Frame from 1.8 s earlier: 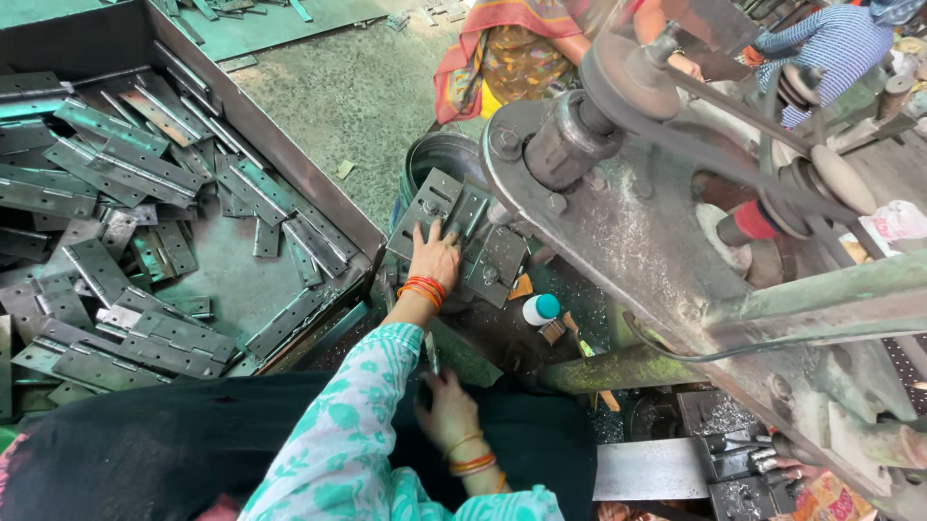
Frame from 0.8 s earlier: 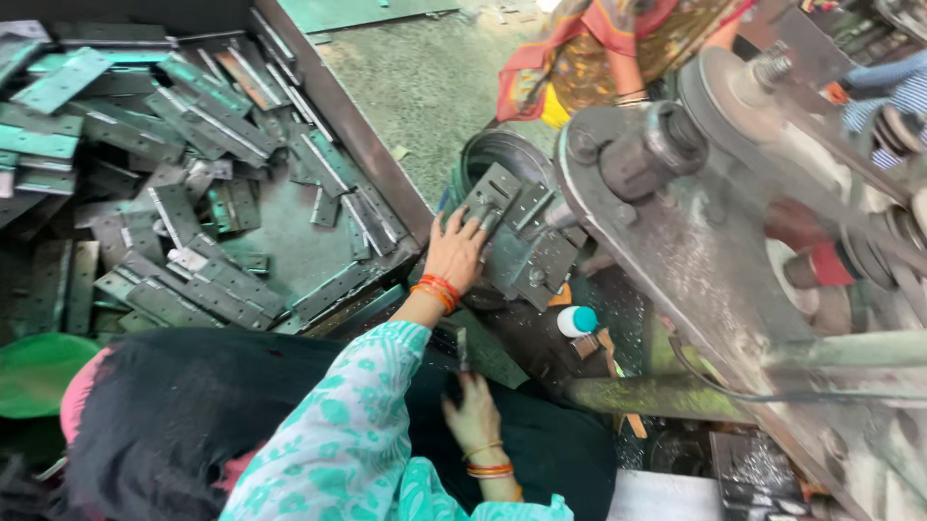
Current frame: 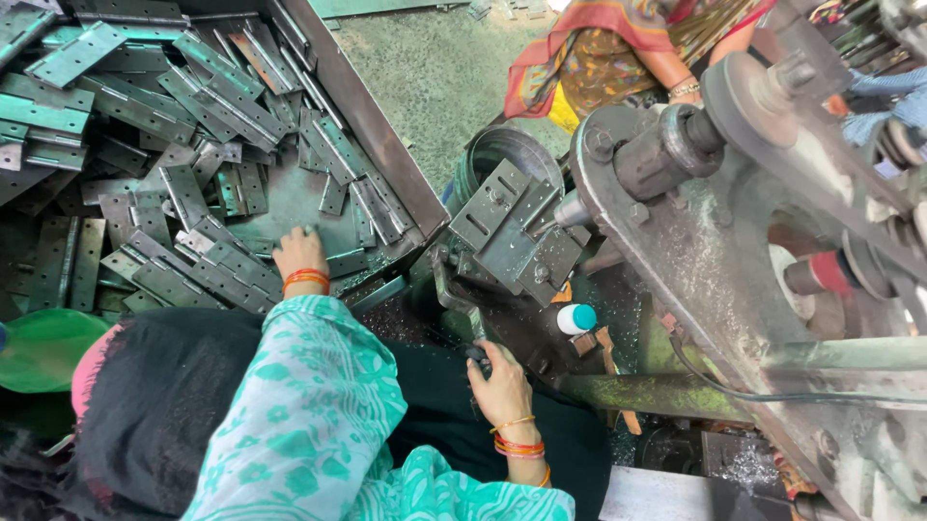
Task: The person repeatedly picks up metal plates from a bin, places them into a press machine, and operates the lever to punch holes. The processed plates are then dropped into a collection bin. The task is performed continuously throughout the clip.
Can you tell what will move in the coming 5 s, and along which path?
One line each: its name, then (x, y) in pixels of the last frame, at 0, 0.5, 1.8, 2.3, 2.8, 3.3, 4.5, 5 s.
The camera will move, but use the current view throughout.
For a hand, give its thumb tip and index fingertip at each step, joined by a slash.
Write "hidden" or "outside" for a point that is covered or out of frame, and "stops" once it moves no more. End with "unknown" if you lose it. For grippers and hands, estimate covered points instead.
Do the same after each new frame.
press lever with black grip: (477, 324) (475, 325) (472, 325) (475, 325) (466, 343) (473, 327) (472, 324) (460, 349)
steel hinge plate: (330, 268) (313, 258) (470, 228) (513, 251) (524, 236) (527, 230) (536, 214) (540, 212)
left hand: (312, 241)/(311, 228) (327, 248)/(330, 241) (439, 234)/(447, 199) (488, 302)/(487, 255) (484, 271)/(500, 251) (497, 259)/(495, 254) (506, 251)/(506, 239) (511, 242)/(513, 230)
right hand: (470, 361)/(479, 341) (472, 363)/(479, 342) (458, 368)/(469, 344) (458, 367)/(471, 345) (443, 390)/(458, 359) (461, 368)/(476, 342) (462, 365)/(476, 343) (438, 392)/(450, 364)

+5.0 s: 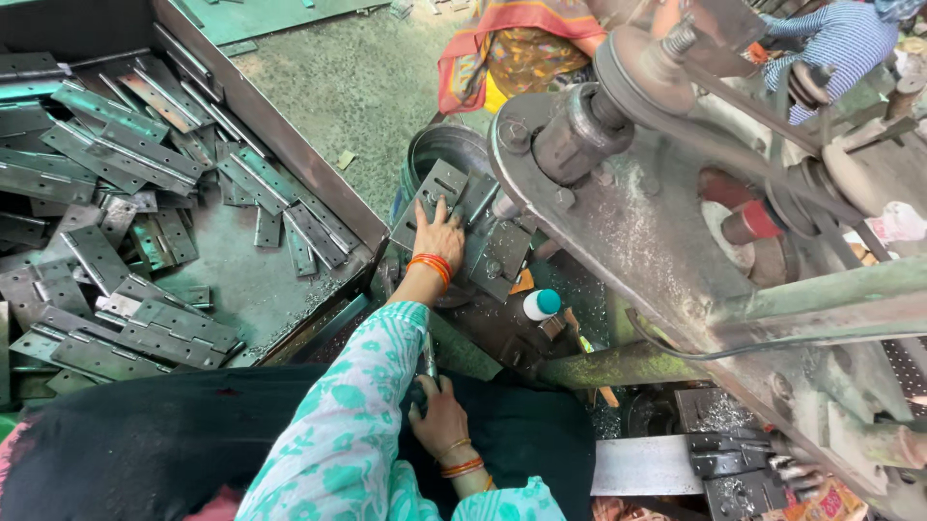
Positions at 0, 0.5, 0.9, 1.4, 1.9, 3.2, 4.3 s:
press lever with black grip: (429, 356) (431, 333) (433, 336) (440, 342) (440, 342) (431, 347) (431, 356)
steel hinge plate: (475, 207) (444, 248) (453, 249) (446, 285) (454, 265) (463, 227) (474, 207)
left hand: (459, 240)/(459, 228) (421, 300)/(422, 288) (432, 282)/(431, 274) (418, 284)/(414, 266) (430, 279)/(429, 243) (443, 263)/(447, 248) (462, 241)/(460, 227)
right hand: (414, 404)/(421, 373) (420, 377)/(431, 352) (426, 380)/(436, 357) (465, 315)/(484, 289) (458, 305)/(460, 284) (414, 404)/(424, 372) (414, 404)/(421, 373)

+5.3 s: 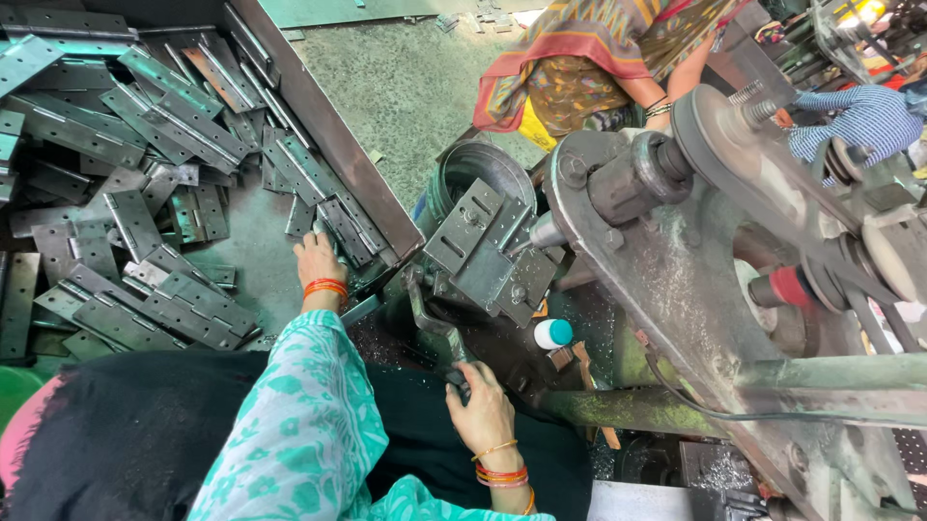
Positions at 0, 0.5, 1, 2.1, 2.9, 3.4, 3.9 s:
press lever with black grip: (455, 344) (451, 342) (455, 344) (456, 345) (446, 360) (450, 355) (444, 367)
steel hinge plate: (323, 236) (256, 252) (255, 253) (459, 245) (496, 257) (492, 258) (498, 251)
left hand: (332, 264)/(324, 241) (264, 263)/(259, 249) (272, 281)/(257, 243) (450, 291)/(450, 257) (459, 305)/(487, 289) (464, 289)/(462, 282) (470, 282)/(473, 270)
right hand: (449, 386)/(457, 365) (445, 385)/(452, 364) (446, 387)/(453, 365) (442, 390)/(453, 365) (425, 414)/(439, 381) (435, 400)/(449, 371) (425, 415)/(439, 384)

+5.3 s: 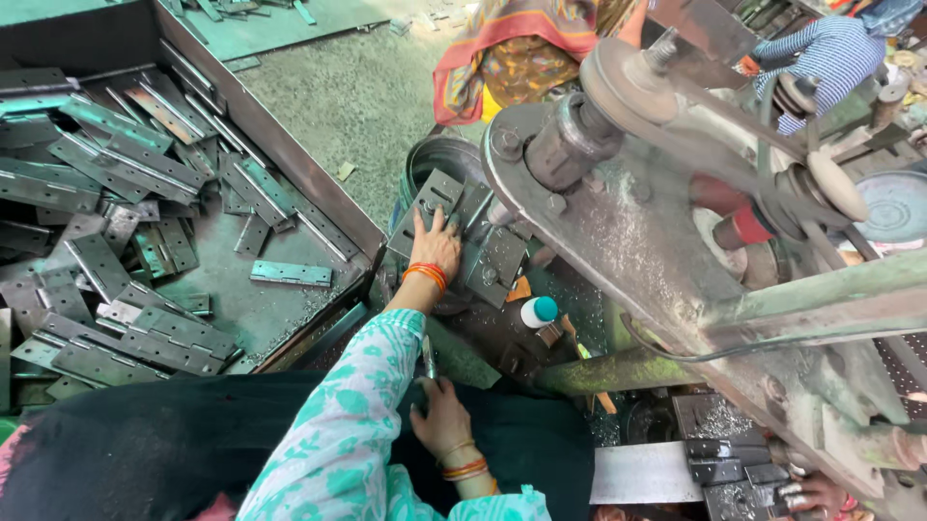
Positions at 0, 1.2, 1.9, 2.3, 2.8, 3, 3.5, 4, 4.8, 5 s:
press lever with black grip: (427, 356) (433, 352) (433, 352) (425, 359) (424, 358) (427, 354) (426, 357) (427, 360) (425, 333) (427, 331)
steel hinge plate: (471, 214) (449, 297) (442, 264) (452, 251) (458, 235) (460, 234) (467, 221) (467, 209) hidden hidden
left hand: (453, 246)/(454, 233) (417, 287)/(414, 275) (426, 305)/(430, 278) (425, 288)/(434, 268) (438, 267)/(443, 249) (437, 268)/(440, 256) (445, 262)/(451, 249) (453, 249)/(455, 232) (290, 290)/(298, 262) (294, 288)/(299, 268)
right hand: (412, 405)/(419, 377) (476, 314)/(486, 300) (440, 335)/(447, 312) (407, 414)/(416, 383) (408, 415)/(417, 381) (416, 405)/(426, 371) (408, 413)/(417, 382) (414, 409)/(420, 377) (423, 375)/(428, 352) (428, 374)/(431, 351)

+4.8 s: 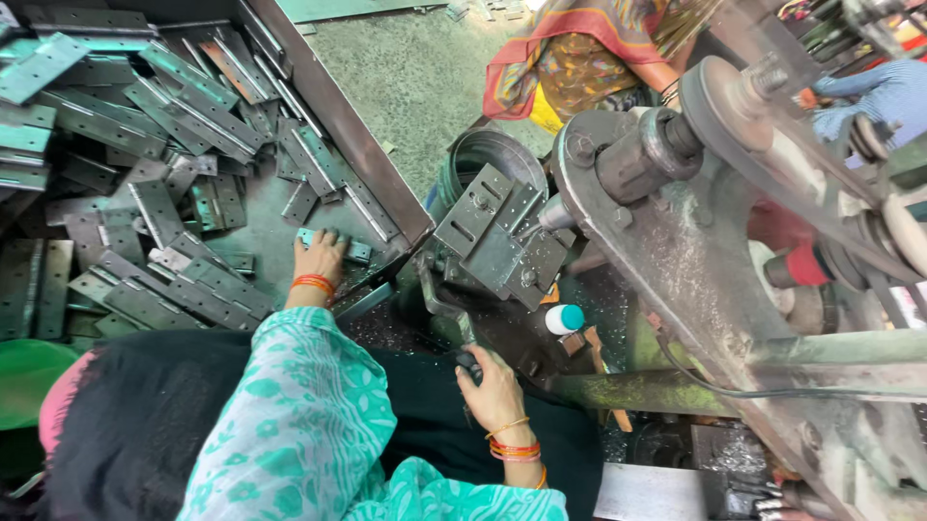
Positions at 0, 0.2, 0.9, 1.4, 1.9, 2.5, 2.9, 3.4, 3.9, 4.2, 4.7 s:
press lever with black grip: (465, 326) (468, 323) (467, 327) (473, 329) (469, 328) (454, 346) (466, 325) (462, 341) (457, 350) (466, 329) (459, 350)
steel hinge plate: (333, 246) (339, 250) (338, 249) (499, 266) (510, 244) (509, 239) (507, 233) (517, 230) (521, 222) (521, 216) (528, 209)
left hand: (335, 260)/(347, 234) (338, 259)/(346, 240) (339, 259)/(324, 238) (483, 297)/(483, 259) (490, 299)/(497, 256) (486, 295)/(491, 264) (484, 267)/(481, 256) (489, 263)/(489, 255) (497, 259)/(499, 247) (495, 257)/(498, 243) (508, 244)/(506, 236)
right hand: (459, 367)/(466, 344) (464, 366)/(469, 345) (459, 368)/(467, 348) (460, 368)/(468, 348) (454, 370)/(467, 346) (433, 394)/(445, 368) (456, 363)/(469, 340) (446, 385)/(458, 358) (433, 397)/(445, 372) (459, 374)/(471, 349) (440, 392)/(450, 366)

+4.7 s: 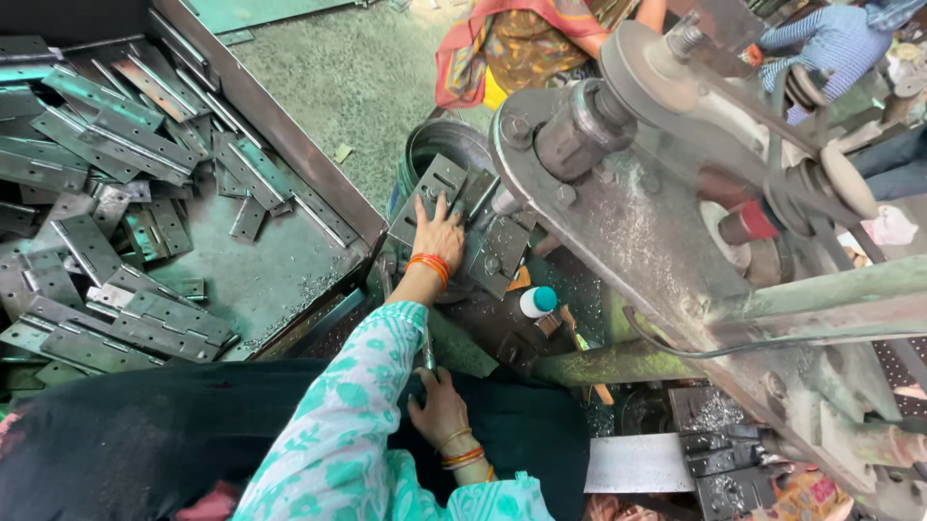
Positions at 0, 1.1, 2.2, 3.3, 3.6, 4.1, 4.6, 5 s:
press lever with black grip: (427, 350) (429, 342) (425, 336) (426, 332) (419, 357) (424, 353) (425, 332) (423, 329)
steel hinge plate: (474, 200) (417, 266) (448, 239) (460, 214) (464, 214) (469, 201) hidden hidden
left hand: (460, 237)/(458, 229) (405, 283)/(404, 266) (430, 278)/(435, 255) (442, 253)/(444, 242) (443, 258)/(446, 247) (451, 243)/(451, 231) (377, 228)/(373, 202) (250, 247)/(234, 225)
right hand: (413, 396)/(419, 368) (443, 336)/(453, 317) (415, 394)/(427, 356) (421, 381)/(429, 352) (402, 408)/(411, 377) (409, 403)/(419, 371) (426, 378)/(433, 353) (426, 373)/(431, 351)

